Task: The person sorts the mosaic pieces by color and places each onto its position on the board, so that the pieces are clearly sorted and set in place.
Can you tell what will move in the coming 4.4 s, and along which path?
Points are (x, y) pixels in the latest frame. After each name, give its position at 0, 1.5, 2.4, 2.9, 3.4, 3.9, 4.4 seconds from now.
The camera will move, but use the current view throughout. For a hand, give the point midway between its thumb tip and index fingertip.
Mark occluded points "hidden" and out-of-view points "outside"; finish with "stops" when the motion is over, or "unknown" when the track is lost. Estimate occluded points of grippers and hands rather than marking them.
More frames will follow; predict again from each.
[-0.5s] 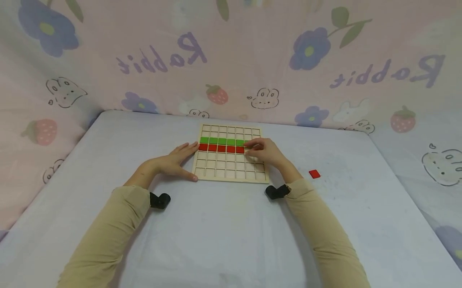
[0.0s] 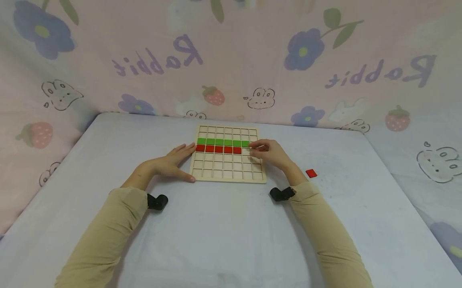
right hand: (252, 149) (275, 152) (288, 155) (296, 157) (304, 159) (308, 161) (313, 165)

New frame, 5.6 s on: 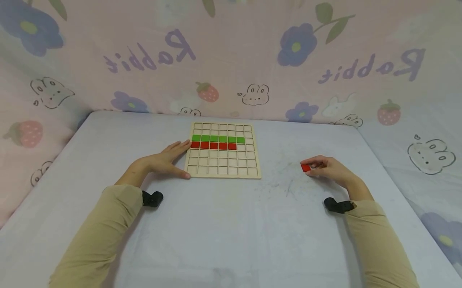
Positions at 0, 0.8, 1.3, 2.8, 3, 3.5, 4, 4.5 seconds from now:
red square mosaic tile: (306, 167) (304, 166) (301, 163) (282, 152) (280, 151) (272, 148) (264, 146) (260, 144)
right hand: (309, 169) (307, 167) (303, 164) (282, 153) (280, 152) (273, 149) (265, 147) (260, 145)

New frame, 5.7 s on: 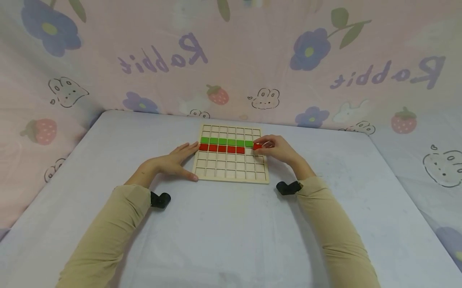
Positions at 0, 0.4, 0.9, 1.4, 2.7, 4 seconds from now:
red square mosaic tile: (258, 146) (254, 147) (252, 149) (250, 150) stops
right hand: (257, 147) (253, 148) (253, 150) (253, 150) (257, 149) (267, 147)

